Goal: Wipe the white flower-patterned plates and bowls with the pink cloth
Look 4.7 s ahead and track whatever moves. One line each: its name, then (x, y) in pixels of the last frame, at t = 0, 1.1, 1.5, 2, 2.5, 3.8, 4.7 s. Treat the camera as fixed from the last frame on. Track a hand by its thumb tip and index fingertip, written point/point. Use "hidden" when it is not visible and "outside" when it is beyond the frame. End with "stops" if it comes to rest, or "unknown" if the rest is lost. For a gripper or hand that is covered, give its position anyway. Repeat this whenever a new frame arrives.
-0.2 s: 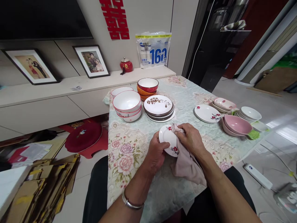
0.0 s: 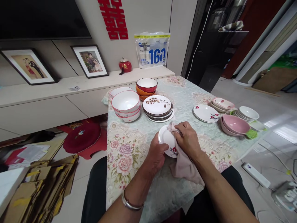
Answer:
small white plate with red flowers: (170, 141) (171, 141) (171, 146) (172, 147) (171, 141) (172, 141) (173, 146)
left hand: (171, 148)/(170, 130) (173, 146)/(170, 131) (174, 148)/(173, 134) (174, 149)/(174, 134) (173, 148)/(171, 131) (173, 148)/(171, 132) (175, 149)/(175, 136)
right hand: (174, 131)/(172, 129) (177, 130)/(176, 126) (166, 138)/(162, 135) (169, 135)/(164, 131) (177, 128)/(176, 123) (176, 130)/(177, 128) (169, 136)/(167, 134)

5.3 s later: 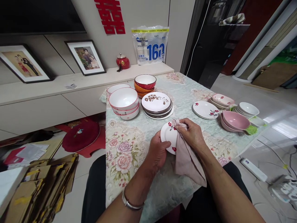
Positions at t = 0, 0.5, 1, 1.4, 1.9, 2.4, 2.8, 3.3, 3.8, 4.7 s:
left hand: (173, 145)/(172, 129) (173, 147)/(173, 131) (173, 148)/(174, 132) (175, 147)/(174, 131) (175, 147)/(175, 132) (174, 148)/(175, 135) (175, 146)/(174, 130) (174, 147)/(175, 132) (174, 145)/(171, 128) (174, 145)/(172, 130)
right hand: (177, 126)/(177, 123) (169, 132)/(166, 129) (171, 131)/(168, 127) (176, 126)/(175, 122) (177, 125)/(175, 123) (173, 129)/(168, 125) (176, 126)/(173, 121) (175, 128)/(171, 124) (176, 126)/(173, 122) (174, 128)/(171, 124)

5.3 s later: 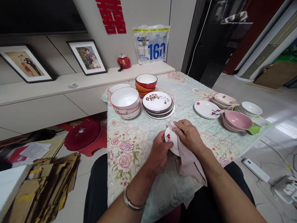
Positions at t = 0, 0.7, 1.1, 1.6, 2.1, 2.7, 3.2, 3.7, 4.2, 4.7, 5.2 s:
right hand: (175, 128)/(171, 123) (178, 125)/(176, 120) (170, 131)/(166, 128) (171, 131)/(167, 127) (178, 126)/(176, 123) (178, 126)/(176, 124) (176, 128)/(174, 126) (172, 129)/(170, 127) (170, 132)/(168, 129) stops

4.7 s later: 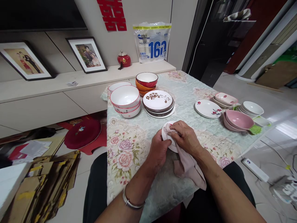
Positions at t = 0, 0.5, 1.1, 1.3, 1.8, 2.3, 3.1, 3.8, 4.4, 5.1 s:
right hand: (170, 132)/(168, 129) (170, 132)/(168, 129) (172, 129)/(170, 127) (168, 134)/(164, 132) (171, 129)/(168, 125) (175, 127)/(171, 123) (176, 126)/(172, 121) (170, 131)/(166, 126) (168, 132)/(164, 127) (178, 125)/(176, 121)

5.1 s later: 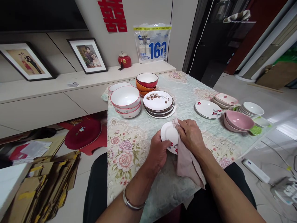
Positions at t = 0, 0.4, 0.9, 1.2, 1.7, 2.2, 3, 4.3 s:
right hand: (178, 126)/(176, 122) (170, 131)/(166, 125) (170, 131)/(166, 125) (175, 127)/(172, 122) (175, 128)/(171, 122) (175, 128)/(172, 123) (175, 128)/(172, 123) (176, 126)/(174, 123)

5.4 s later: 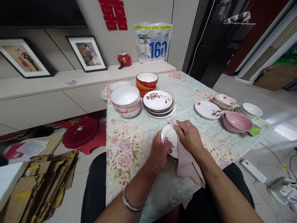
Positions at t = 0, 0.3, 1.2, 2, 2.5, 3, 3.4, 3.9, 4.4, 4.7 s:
pink cloth: (187, 160) (187, 163) (189, 161) (188, 155) (188, 154) (188, 161) stops
right hand: (176, 127)/(174, 122) (168, 135)/(164, 130) (176, 127)/(173, 122) (185, 122)/(183, 118) (189, 119)/(186, 116) (178, 126)/(176, 122) (176, 128)/(173, 124) (175, 128)/(173, 126) (177, 127)/(175, 124) (178, 125)/(177, 123)

